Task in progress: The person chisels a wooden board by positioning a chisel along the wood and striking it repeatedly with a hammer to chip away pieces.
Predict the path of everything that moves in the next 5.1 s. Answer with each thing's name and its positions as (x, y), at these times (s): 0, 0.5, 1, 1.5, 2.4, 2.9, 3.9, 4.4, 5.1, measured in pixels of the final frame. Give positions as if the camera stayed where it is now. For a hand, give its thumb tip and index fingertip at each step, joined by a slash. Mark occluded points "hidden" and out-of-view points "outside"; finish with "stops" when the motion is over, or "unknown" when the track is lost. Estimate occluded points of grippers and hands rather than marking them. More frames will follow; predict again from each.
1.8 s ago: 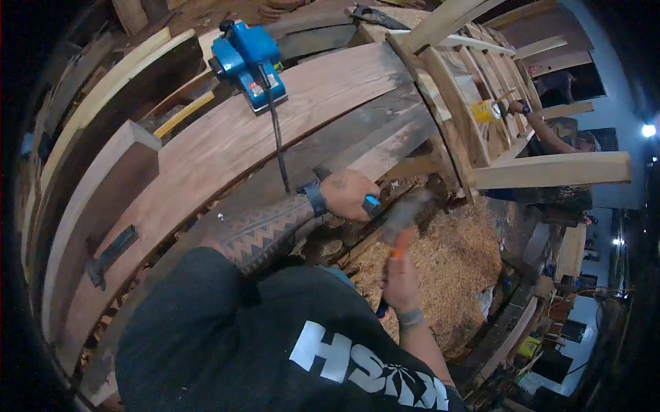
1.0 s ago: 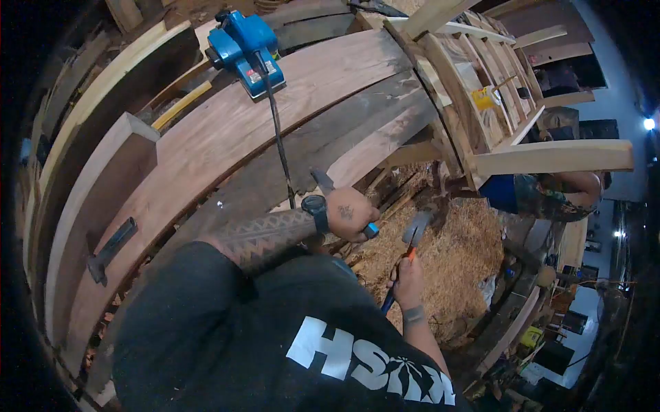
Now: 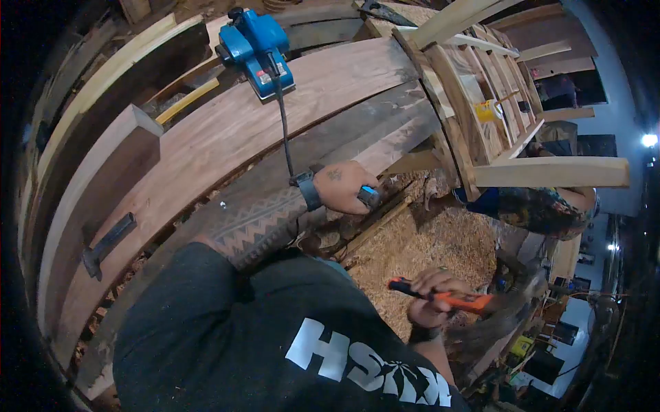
claw hammer with orange and blue handle: (461, 302) (474, 296) (440, 289) (393, 267) (403, 266) (474, 256) (407, 166) (440, 228) (349, 197)
blue-handled chisel: (353, 190) (354, 186) (350, 199) (351, 201) (351, 159) (339, 157) (331, 136) (321, 148) (316, 173)
left hand: (366, 207)/(366, 195) (366, 203)/(365, 188) (364, 222)/(365, 208) (363, 223)/(369, 213) (370, 163)/(368, 153) (350, 160)/(351, 153) (336, 127)/(336, 125) (337, 145)/(333, 140) (333, 162)/(332, 154)
right hand: (432, 300)/(440, 287) (458, 296)/(449, 283) (423, 278)/(417, 278) (388, 273)/(384, 279) (398, 268)/(396, 275) (458, 262)/(456, 249) (380, 176)/(392, 181) (427, 237)/(422, 236) (344, 205)/(364, 202)

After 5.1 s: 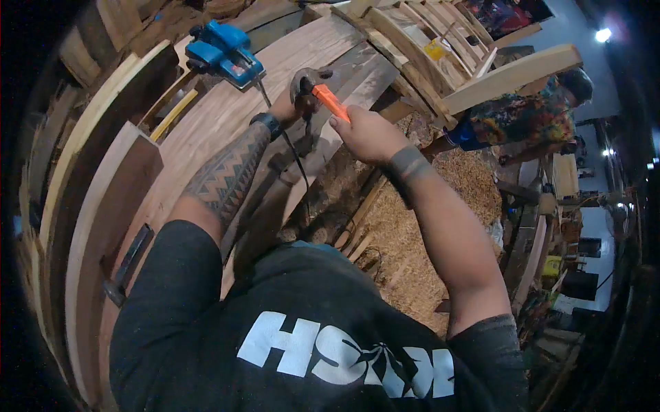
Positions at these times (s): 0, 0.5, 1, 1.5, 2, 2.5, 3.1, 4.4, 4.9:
claw hammer with orange and blue handle: (339, 112) (347, 111) (376, 102) (389, 69) (389, 66) (396, 213) hidden (383, 279) (374, 290)
blue-handled chisel: (307, 113) (304, 108) (297, 104) (304, 111) (305, 115) (288, 109) (353, 183) (337, 142) (347, 129)
left hand: (318, 99)/(315, 95) (313, 97)/(314, 94) (308, 93)/(304, 93) (315, 111)/(313, 106) (315, 110)/(312, 107) (292, 80)/(292, 84) (355, 193)/(359, 172) (335, 153)/(340, 133) (359, 133)/(348, 127)
right hand: (337, 116)/(353, 116) (346, 121)/(356, 123) (365, 106)/(372, 116) (377, 77)/(384, 76) (369, 77)/(380, 74) (392, 219)/(393, 225) (381, 295)/(383, 292) (380, 275)/(373, 280) (373, 294)/(370, 289)

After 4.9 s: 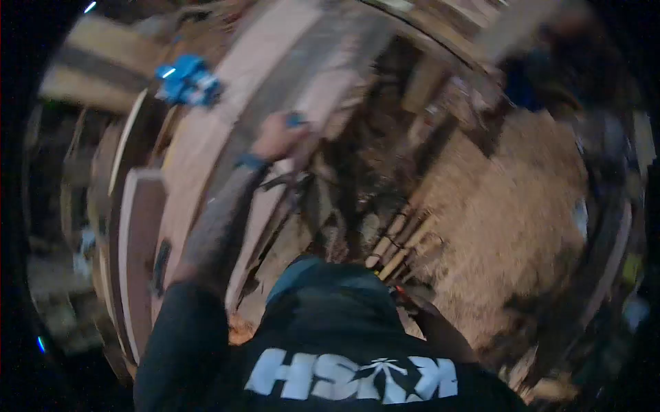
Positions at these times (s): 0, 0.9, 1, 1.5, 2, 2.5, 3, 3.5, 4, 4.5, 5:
claw hammer with orange and blue handle: (402, 295) (318, 268) (312, 269) (304, 222) (357, 199) (335, 222) (311, 201) (209, 182) (197, 187) (233, 205) (247, 227)
blue-handled chisel: (294, 126) (233, 186) (248, 166) (252, 70) (190, 138) (196, 144) (196, 142) (203, 152) (199, 142) (227, 147) (232, 159)
black power cord: (242, 160) (242, 160) (236, 148) (289, 79) (244, 129) (230, 120) stops
left hand: (309, 126)/(302, 121) (235, 189)/(232, 171) (247, 178)/(248, 169) (264, 72)/(273, 59) (201, 121)/(198, 128) (204, 129)/(206, 133) (205, 128)/(207, 134) (208, 136)/(212, 129) (209, 136)/(209, 136) (241, 151)/(236, 140) (241, 163)/(237, 152)
right hand: (399, 299)/(400, 292) (309, 279)/(322, 266) (302, 282)/(315, 268) (294, 229)/(307, 217) (343, 200)/(354, 203) (322, 227)/(336, 227) (297, 209)/(312, 202) (196, 191)/(220, 178) (181, 197)/(207, 177) (221, 215)/(238, 204) (238, 225)/(244, 212)

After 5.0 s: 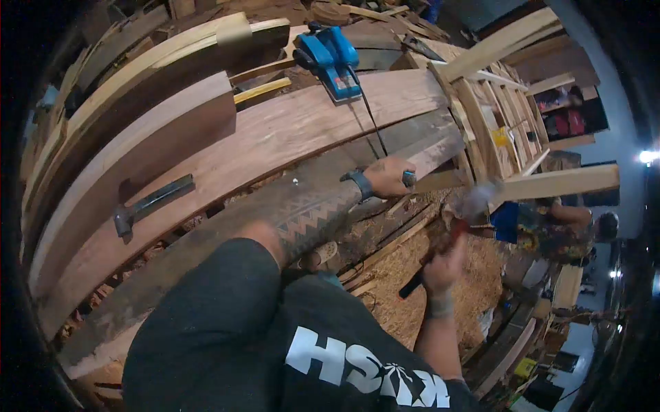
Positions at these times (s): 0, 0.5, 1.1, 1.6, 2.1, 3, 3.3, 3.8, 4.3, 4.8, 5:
claw hammer with orange and blue handle: (449, 242) (430, 252) (406, 285) (423, 276) (410, 249) (437, 280) (424, 287) (425, 288) (468, 276) (459, 251) (444, 262)
blue-handled chisel: (398, 179) (396, 186) (393, 200) (405, 197) (403, 198) (406, 211) (410, 211) (412, 196) (414, 184) (406, 185) (406, 181)
left hand: (411, 190)/(407, 179) (408, 197)/(405, 188) (404, 218)/(404, 214) (413, 212)/(419, 201) (410, 217)/(416, 208) (418, 228)/(426, 210) (416, 222)/(422, 211) (416, 210)/(422, 199) (423, 194)/(423, 182) (413, 196)/(415, 188) (414, 189)/(415, 180)
right hand: (440, 238)/(439, 231) (420, 237)/(420, 238) (402, 281)/(396, 287) (419, 276)/(413, 282) (402, 249)/(408, 249) (436, 277)/(429, 282) (421, 286)/(415, 291) (423, 285)/(416, 291) (470, 271)/(462, 272) (455, 244)/(451, 242) (419, 238)/(419, 236)

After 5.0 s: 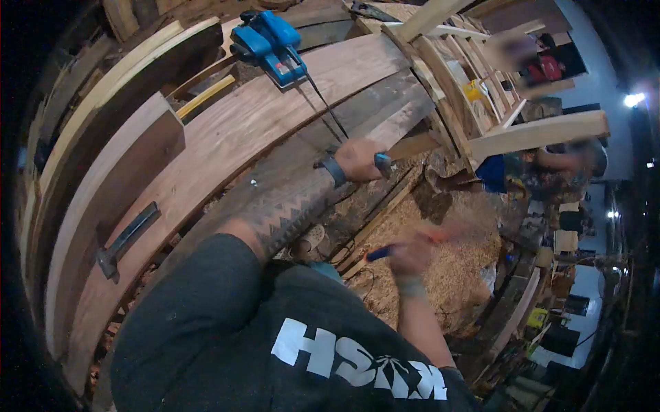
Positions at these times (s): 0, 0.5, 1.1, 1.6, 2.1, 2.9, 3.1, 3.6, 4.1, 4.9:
claw hammer with orange and blue handle: (423, 241) (441, 244) (427, 256) (412, 263) (404, 265) (471, 273) (371, 231) (380, 255) (409, 274) (393, 277)
blue-handled chisel: (366, 160) (364, 171) (365, 203) (349, 190) (348, 190) (347, 175) (348, 176) (344, 193) (358, 197) (341, 200)
left hand: (377, 167)/(377, 157) (375, 186)/(377, 177) (371, 226)/(378, 212) (364, 207)/(362, 197) (361, 206)/(360, 196) (362, 194)/(363, 180) (360, 192)/(362, 178) (351, 207)/(356, 193) (365, 220)/(371, 200) (347, 218)/(356, 201)
right hand: (391, 219)/(392, 217) (437, 239)/(434, 235) (422, 254)/(414, 261) (408, 262)/(402, 266) (398, 265)/(394, 266) (454, 269)/(453, 257) (370, 241)/(373, 238) (375, 252)/(381, 253) (406, 270)/(398, 274) (385, 279)/(382, 282)

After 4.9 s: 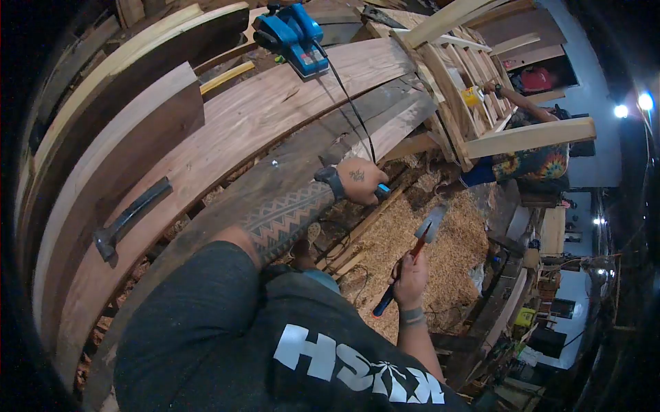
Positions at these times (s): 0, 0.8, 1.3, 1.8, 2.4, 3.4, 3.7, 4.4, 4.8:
claw hammer with orange and blue handle: (414, 253) (426, 252) (444, 239) (428, 246) (423, 256) (408, 262) (405, 263) (403, 260) (371, 247)
blue-handled chisel: (364, 182) (364, 171) (360, 164) (357, 177) (342, 185) (343, 187) (347, 188) (350, 190) (345, 184)
left hand: (370, 198)/(378, 184) (371, 187)/(374, 175) (368, 184)/(375, 171) (369, 192)/(371, 179) (351, 208)/(354, 194) (362, 204)/(359, 191) (361, 208)/(362, 194) (364, 207)/(363, 196) (361, 200)/(360, 188)
right hand: (407, 255)/(403, 259) (423, 249)/(419, 250) (437, 231)/(431, 234) (428, 236)/(423, 237) (422, 252)/(414, 254) (407, 260)/(398, 262) (403, 263)/(396, 265) (402, 261)/(394, 265) (364, 253)/(365, 247)

